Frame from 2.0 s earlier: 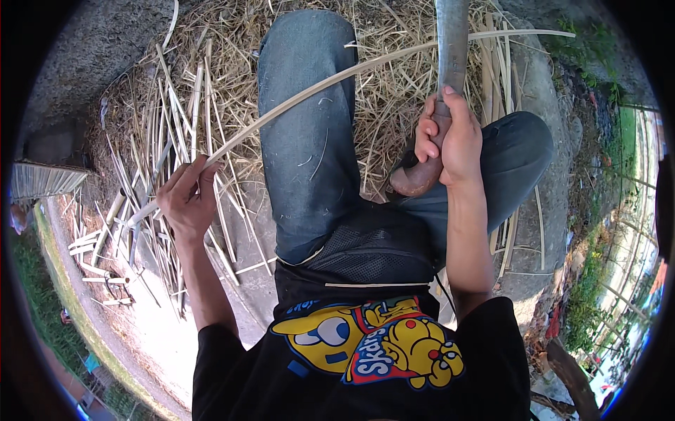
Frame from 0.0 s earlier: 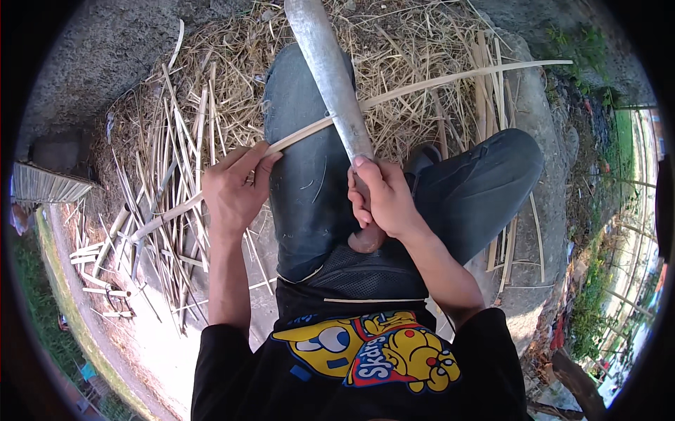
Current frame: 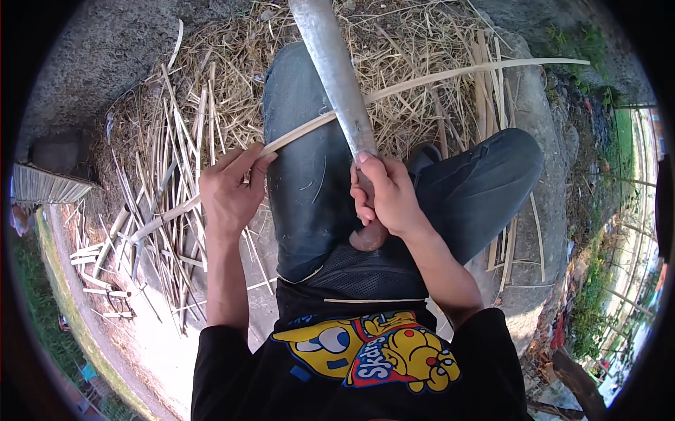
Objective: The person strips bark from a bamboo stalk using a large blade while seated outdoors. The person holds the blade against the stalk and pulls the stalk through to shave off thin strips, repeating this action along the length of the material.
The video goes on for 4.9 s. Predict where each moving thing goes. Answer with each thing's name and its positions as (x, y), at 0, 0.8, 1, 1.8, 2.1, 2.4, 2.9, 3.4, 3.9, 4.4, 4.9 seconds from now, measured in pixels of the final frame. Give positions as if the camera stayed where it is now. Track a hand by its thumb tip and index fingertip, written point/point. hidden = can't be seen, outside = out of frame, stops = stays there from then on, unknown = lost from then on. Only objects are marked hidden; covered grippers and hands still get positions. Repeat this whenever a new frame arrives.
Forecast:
machete with wooden handle: (347, 103) (355, 91) (399, 76) (345, 94) (338, 101) (312, 119) (372, 77) (416, 46) (438, 56) (477, 72) (429, 46)
long thin bamboo strip: (395, 89) (385, 69) (358, 89) (391, 72) (394, 68) (396, 65) (415, 79) (395, 65) (412, 73) (421, 84) (431, 74)
curled bamboo shaving: hidden hidden hidden hidden hidden hidden (311, 146) (293, 127) (272, 116) hidden hidden
left hand: (265, 152)/(258, 137) (264, 156)/(253, 139) (218, 181)/(211, 164) (255, 164)/(260, 164) (263, 163)/(268, 162) (274, 159)/(278, 163) (265, 169)/(268, 168) (290, 144)/(283, 125) (284, 144)/(276, 147) (155, 190)/(147, 187) (262, 160)/(258, 160)
right hand: (365, 150)/(360, 177) (363, 137)/(355, 166) (402, 118)/(390, 142) (363, 141)/(356, 170) (352, 149)/(348, 179) (342, 158)/(339, 187) (367, 130)/(364, 158) (354, 95)/(370, 99) (364, 97)/(383, 102) (402, 83)/(419, 88) (412, 96)/(401, 115)

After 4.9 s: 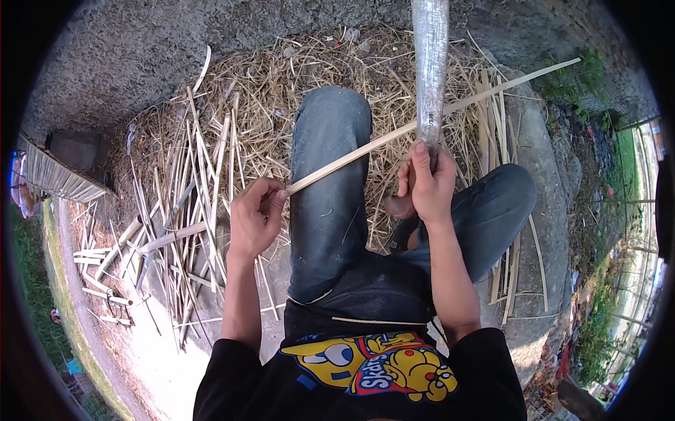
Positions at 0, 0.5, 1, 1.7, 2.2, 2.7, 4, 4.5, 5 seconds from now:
machete with wooden handle: (430, 93) (448, 116) (399, 129) (425, 116) (388, 125) (420, 113) (425, 95) (469, 90) (305, 146)
long thin bamboo strip: (432, 117) (410, 142) (425, 132) (411, 119) (417, 126) (424, 118) (237, 191) (266, 185) (297, 167)
left hand: (283, 188)/(279, 188) (268, 186)/(263, 190) (276, 183)/(272, 186) (266, 179)/(263, 182) (282, 172)/(277, 174) (292, 174)/(286, 175) (332, 226)/(331, 205) (251, 188)/(252, 181) (290, 178)/(286, 169)
right hand: (416, 137)/(406, 154) (466, 149)/(437, 174) (424, 161)/(401, 192) (447, 145)/(419, 174) (417, 154)/(393, 187) (427, 146)/(398, 178) (395, 160)/(401, 158) (416, 138)/(433, 134) (346, 189)/(372, 183)

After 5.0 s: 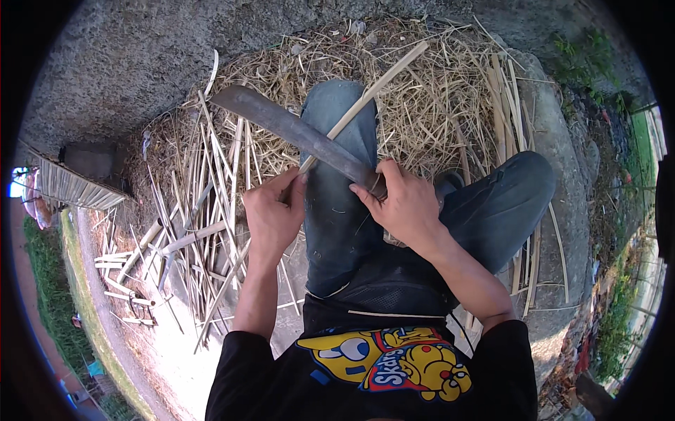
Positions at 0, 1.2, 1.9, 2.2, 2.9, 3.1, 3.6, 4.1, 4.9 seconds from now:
machete with wooden handle: (314, 143) (313, 132) (343, 78) (419, 40) (397, 60) (301, 154) (323, 139) (478, 36) (378, 94)
long thin bamboo strip: (308, 164) (306, 177) (303, 184) (295, 191) (299, 189) (305, 183) (317, 180) (302, 207) (316, 208)
left hand: (302, 176)/(298, 167) (298, 189)/(293, 183) (298, 194)/(293, 189) (280, 212)/(277, 206) (291, 199)/(289, 192) (300, 192)/(299, 184) (311, 186)/(310, 178) (293, 211)/(292, 204) (310, 211)/(308, 232)
right hand: (358, 183)/(384, 176) (361, 157)/(390, 154) (370, 126)/(397, 126) (418, 75)/(435, 93) (398, 104)/(415, 119) (343, 182)/(371, 171) (370, 162)/(395, 160) (489, 67)/(489, 97) (384, 152)/(407, 152)

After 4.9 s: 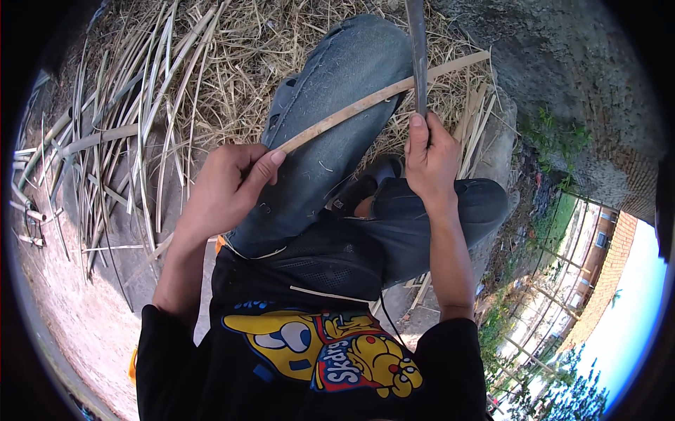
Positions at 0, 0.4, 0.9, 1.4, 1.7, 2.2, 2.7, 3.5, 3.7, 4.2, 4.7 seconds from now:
machete with wooden handle: (420, 63) (317, 95) (286, 127) (283, 143) (368, 61) (306, 107) (470, 41) (516, 99) (488, 81) (472, 80) (475, 71)
long thin bamboo strip: (287, 147) (313, 137) (311, 149) (314, 136) (310, 142) (314, 140) (293, 143) (301, 88) (297, 105) (267, 102) (264, 93)
left hand: (281, 149)/(262, 174) (301, 135)/(277, 173) (289, 150)/(267, 184) (279, 152)/(258, 188) (285, 151)/(268, 188) (288, 147)/(271, 185) (259, 162)/(242, 194) (250, 146)/(246, 177) (264, 131)/(252, 164) (246, 119)/(237, 141) (241, 99)/(227, 127)
right hand: (393, 120)/(408, 131) (357, 146)/(390, 136) (341, 155)/(378, 138) (333, 164)/(365, 147) (384, 118)/(400, 119) (351, 156)/(376, 150) (463, 72)/(456, 89) (494, 98)/(498, 95) (475, 100)/(492, 86) (475, 95)/(454, 81) (472, 85)/(449, 99)

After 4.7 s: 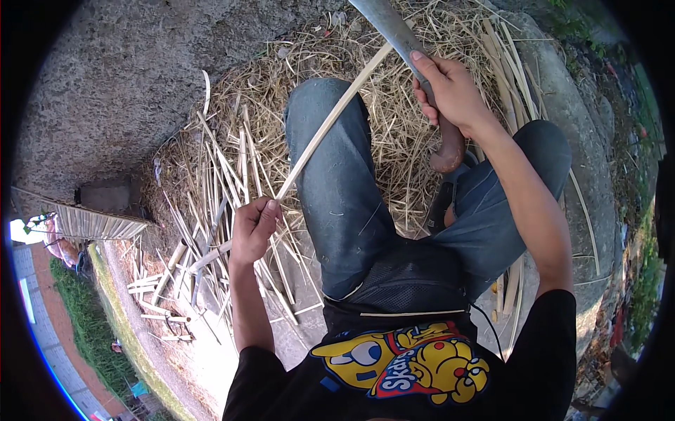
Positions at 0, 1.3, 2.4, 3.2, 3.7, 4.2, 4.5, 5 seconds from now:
machete with wooden handle: (403, 42) (352, 65) (359, 38) (399, 13) (317, 101) (335, 65) outside outside
long thin bamboo strip: (287, 184) (307, 194) (317, 205) (303, 192) (295, 187) (260, 157) (237, 138) outside
left hand: (273, 198)/(278, 218) (297, 215)/(305, 233) (302, 227)/(308, 247) (287, 230)/(292, 250) (284, 227)/(286, 240) unknown
right hand: (412, 57)/(413, 85) (412, 56)/(397, 32) (391, 67)/(427, 64) (420, 38)/(448, 63) (353, 133)/(386, 113) (368, 88)/(400, 82) outside/(463, 24) outside

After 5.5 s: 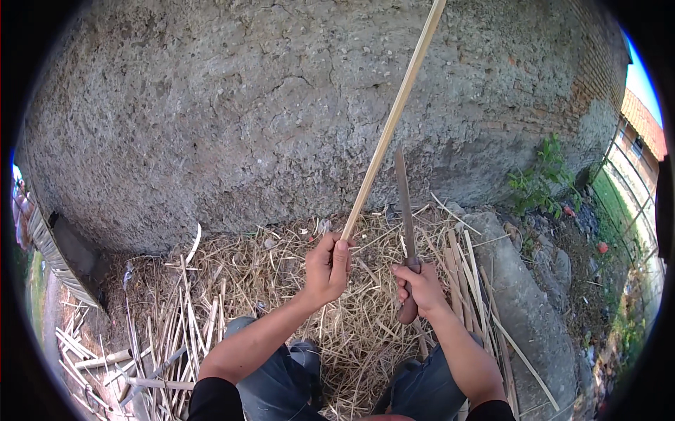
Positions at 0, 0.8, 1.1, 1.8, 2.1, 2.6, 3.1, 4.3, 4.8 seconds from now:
machete with wooden handle: (408, 232) (404, 241) (398, 245) (394, 247) (389, 246) (368, 268) (357, 274) (366, 293) (365, 287)
long thin bamboo strip: (353, 216) (340, 220) (310, 214) (275, 219) (271, 218) (312, 224) (301, 231) (306, 262) (316, 273)
left hand: (343, 238)/(351, 243) (333, 234)/(340, 238) (310, 225)/(316, 222) (292, 224)/(293, 218) (295, 227)/(297, 225) (322, 223)/(322, 224) (279, 209)/(297, 242) (275, 216)/(290, 249) (288, 215)/(302, 247)
right hand: (396, 264)/(401, 274) (393, 273)/(401, 282) (388, 277)/(398, 285) (378, 281)/(387, 285) (378, 280)/(385, 289) (364, 297)/(378, 309) (369, 300)/(361, 327) (374, 314)/(367, 342) (373, 312)/(367, 336)

